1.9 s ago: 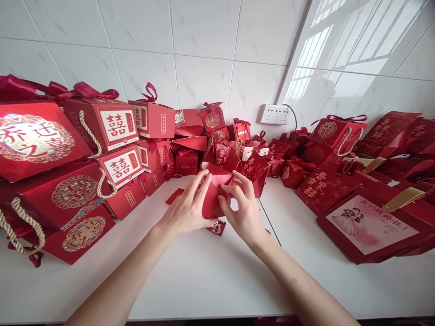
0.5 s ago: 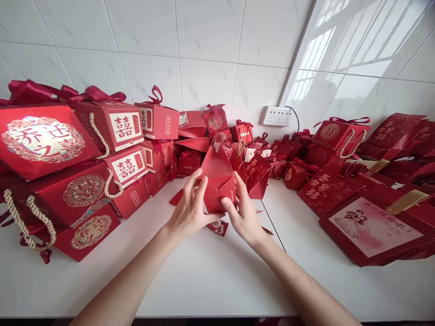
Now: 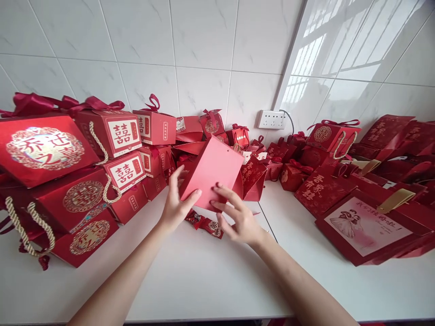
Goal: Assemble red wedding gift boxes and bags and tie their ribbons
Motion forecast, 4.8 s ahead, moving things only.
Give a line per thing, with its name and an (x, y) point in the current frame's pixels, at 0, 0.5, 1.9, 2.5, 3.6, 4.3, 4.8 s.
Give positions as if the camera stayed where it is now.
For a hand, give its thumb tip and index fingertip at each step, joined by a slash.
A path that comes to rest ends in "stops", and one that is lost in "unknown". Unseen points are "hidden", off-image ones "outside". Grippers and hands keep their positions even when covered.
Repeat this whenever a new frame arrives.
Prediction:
red gift box with window: (212, 175) (220, 191) (201, 189) (207, 187) (181, 174) (206, 201) (209, 202)
red wrapped candies: (205, 224) (205, 224) (205, 224) (205, 224) (205, 212) (224, 154) (188, 155)
left hand: (199, 189)/(184, 167) (207, 205)/(201, 174) (203, 189)/(203, 189) (199, 195)/(201, 189) (168, 184)/(170, 165) (193, 197)/(199, 178) (196, 204)/(198, 171)
right hand: (219, 214)/(209, 202) (228, 199)/(228, 187) (213, 213)/(212, 216) (226, 200)/(217, 197) (213, 219)/(204, 215) (240, 130)/(236, 119) (217, 154)/(220, 152)

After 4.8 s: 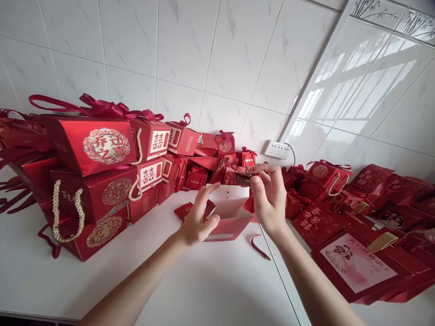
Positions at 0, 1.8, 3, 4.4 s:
red gift box with window: (228, 215) (222, 250) (234, 277) hidden
red wrapped candies: (245, 175) hidden (235, 278) hidden
flat red packet: (184, 211) hidden (261, 248) hidden
left hand: (215, 214)/(221, 185) (219, 212)/(222, 215) (233, 303)/(247, 246) unknown
right hand: (251, 175)/(250, 174) (223, 200)/(226, 193) (257, 267)/(266, 251) outside/(348, 275)

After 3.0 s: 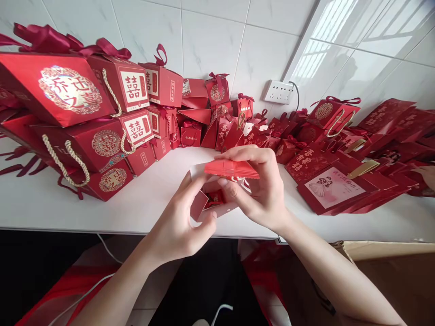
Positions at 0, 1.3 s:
right hand: (225, 181)/(229, 165) (284, 228)/(307, 185)

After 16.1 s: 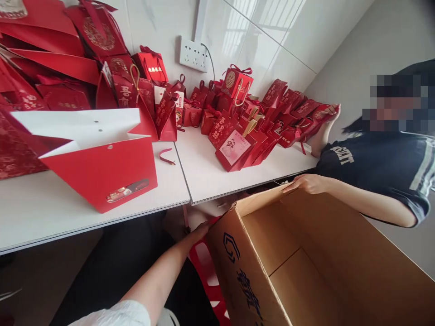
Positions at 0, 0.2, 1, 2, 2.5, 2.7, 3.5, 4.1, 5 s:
red gift box with window: (102, 163) (102, 163) (132, 167) (137, 159) (131, 169) (131, 170) (129, 173) (130, 175) (127, 173)
red strap handle: (165, 158) (165, 158) hidden hidden hidden hidden hidden hidden (173, 169)

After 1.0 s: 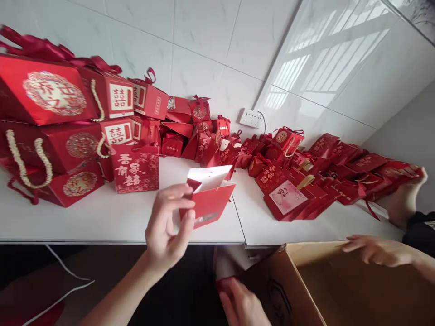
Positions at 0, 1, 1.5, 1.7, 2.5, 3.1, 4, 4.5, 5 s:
red gift box with window: (207, 197) (201, 188) (198, 197) stops
red strap handle: hidden hidden hidden hidden hidden hidden (224, 203) (239, 163) (246, 175)
left hand: (194, 215)/(195, 208) (201, 162)/(202, 161) (199, 166)/(199, 170) (197, 167)/(196, 171) (201, 167)/(201, 171) (202, 167)/(203, 173) (202, 168)/(197, 174) stops

